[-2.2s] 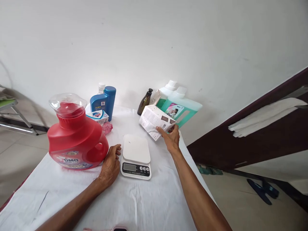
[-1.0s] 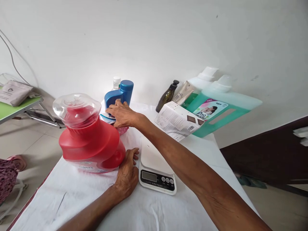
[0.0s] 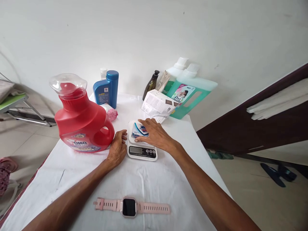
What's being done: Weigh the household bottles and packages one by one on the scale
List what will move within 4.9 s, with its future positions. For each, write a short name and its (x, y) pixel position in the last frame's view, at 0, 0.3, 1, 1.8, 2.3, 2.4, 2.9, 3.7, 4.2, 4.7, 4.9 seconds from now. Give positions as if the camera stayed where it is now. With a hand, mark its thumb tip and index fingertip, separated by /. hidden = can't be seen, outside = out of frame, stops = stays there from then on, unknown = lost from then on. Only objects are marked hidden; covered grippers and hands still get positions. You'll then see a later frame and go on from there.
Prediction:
blue and white soap box: (139, 131) (143, 133) (143, 133) (143, 131) (168, 92) (167, 90) (155, 94) (163, 94) stops
pink wet wipes pack: (110, 114) (110, 114) (110, 114) (110, 114) (110, 114) (110, 114) (110, 114) (108, 114) (109, 111) (137, 120) (142, 126)
right hand: (135, 137)/(138, 124) (170, 129)/(165, 131) (168, 135)/(163, 140) (143, 138)/(146, 123) (161, 96)/(168, 89) (162, 93)/(168, 87) (145, 96)/(148, 89) (107, 123)/(104, 110) (108, 116)/(108, 107) (139, 124)/(144, 112) (142, 130)/(149, 119)

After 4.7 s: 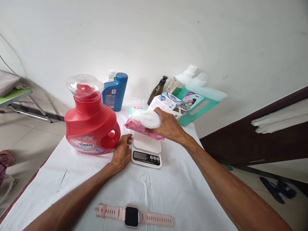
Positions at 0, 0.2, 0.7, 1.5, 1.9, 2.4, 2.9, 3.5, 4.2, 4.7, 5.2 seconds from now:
pink wet wipes pack: (144, 124) (148, 132) (152, 132) (152, 132) (152, 132) (149, 131) (156, 134) (190, 136) (191, 133) stops
red detergent jug: (91, 124) (91, 124) (91, 124) (91, 124) (91, 124) (91, 124) (91, 124) (91, 124) (91, 124) (94, 126) (91, 140)
left hand: (126, 152)/(132, 136) (126, 152)/(131, 136) (126, 151)/(131, 136) (127, 152)/(131, 136) (127, 152)/(131, 136) (127, 151)/(131, 135) (127, 150)/(131, 136) (127, 150)/(131, 136) (126, 151)/(130, 134) (125, 145)/(117, 129) (102, 159)/(104, 163)
right hand: (145, 129)/(152, 117) (149, 136)/(156, 125) (180, 133)/(177, 129) (179, 147)/(176, 155) (178, 147)/(176, 153) (148, 141)/(158, 116) (157, 136)/(165, 129) (188, 137)/(200, 136) (174, 151)/(176, 149) (177, 149)/(174, 156) (178, 148)/(176, 156)

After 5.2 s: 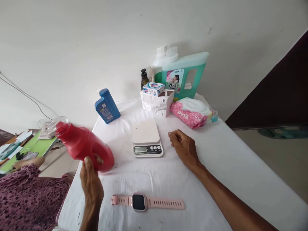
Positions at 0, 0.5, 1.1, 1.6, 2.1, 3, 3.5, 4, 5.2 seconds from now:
red detergent jug: (86, 148) (81, 141) (129, 110) (139, 111) (139, 111) (139, 111) (139, 111) (146, 110) (187, 110)
left hand: (88, 157)/(98, 161) (77, 144)/(73, 163) (121, 108)/(115, 126) (133, 109)/(124, 124) (112, 113)/(123, 120) (113, 128)/(116, 136) (118, 120)/(121, 119) (141, 105)/(130, 121) (161, 95)/(160, 104)
right hand: (169, 132)/(173, 141) (169, 131)/(173, 140) (171, 130)/(173, 139) (172, 129)/(174, 138) (173, 127)/(172, 139) (171, 128)/(170, 138) (174, 145)/(176, 161) (174, 158)/(185, 173) (173, 163)/(178, 174)

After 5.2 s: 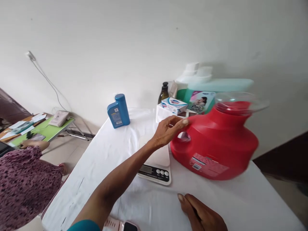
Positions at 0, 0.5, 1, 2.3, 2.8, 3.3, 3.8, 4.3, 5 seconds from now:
blue plastic bottle: (118, 112) (118, 112) (112, 122) (152, 129) stops
left hand: (184, 117)/(179, 125) (120, 109)/(112, 106) (111, 116)/(104, 116) (156, 131)/(144, 126) (119, 124)/(130, 129) (128, 129)/(130, 137) (130, 130)/(130, 138) (131, 133)/(131, 138) (131, 134)/(130, 138)

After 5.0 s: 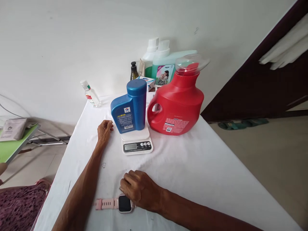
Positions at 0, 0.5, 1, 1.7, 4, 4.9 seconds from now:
blue plastic bottle: (130, 108) (130, 108) (128, 110) (131, 111) (198, 127) (198, 127)
small clear bottle with white cap: (91, 94) (91, 94) (91, 94) (91, 94) (95, 98) (131, 114)
left hand: (112, 121)/(112, 125) (113, 122)/(113, 125) (104, 105)/(112, 107) (130, 113)/(122, 103) (105, 100)/(98, 97) (141, 120)/(131, 110)
right hand: (125, 185)/(128, 191) (193, 178)/(198, 155) (174, 163)/(180, 173) (143, 179)/(159, 184) (144, 181)/(156, 187) (144, 178)/(160, 184)

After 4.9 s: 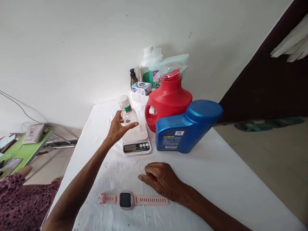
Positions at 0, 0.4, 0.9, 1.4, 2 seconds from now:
left hand: (136, 122)/(128, 113) (106, 121)/(113, 124) (109, 122)/(115, 126) (112, 122)/(116, 126) (135, 115)/(126, 108)
right hand: (140, 175)/(156, 181) (121, 171)/(136, 171) (120, 174)/(129, 174) (120, 173)/(127, 173) (120, 170)/(127, 171)

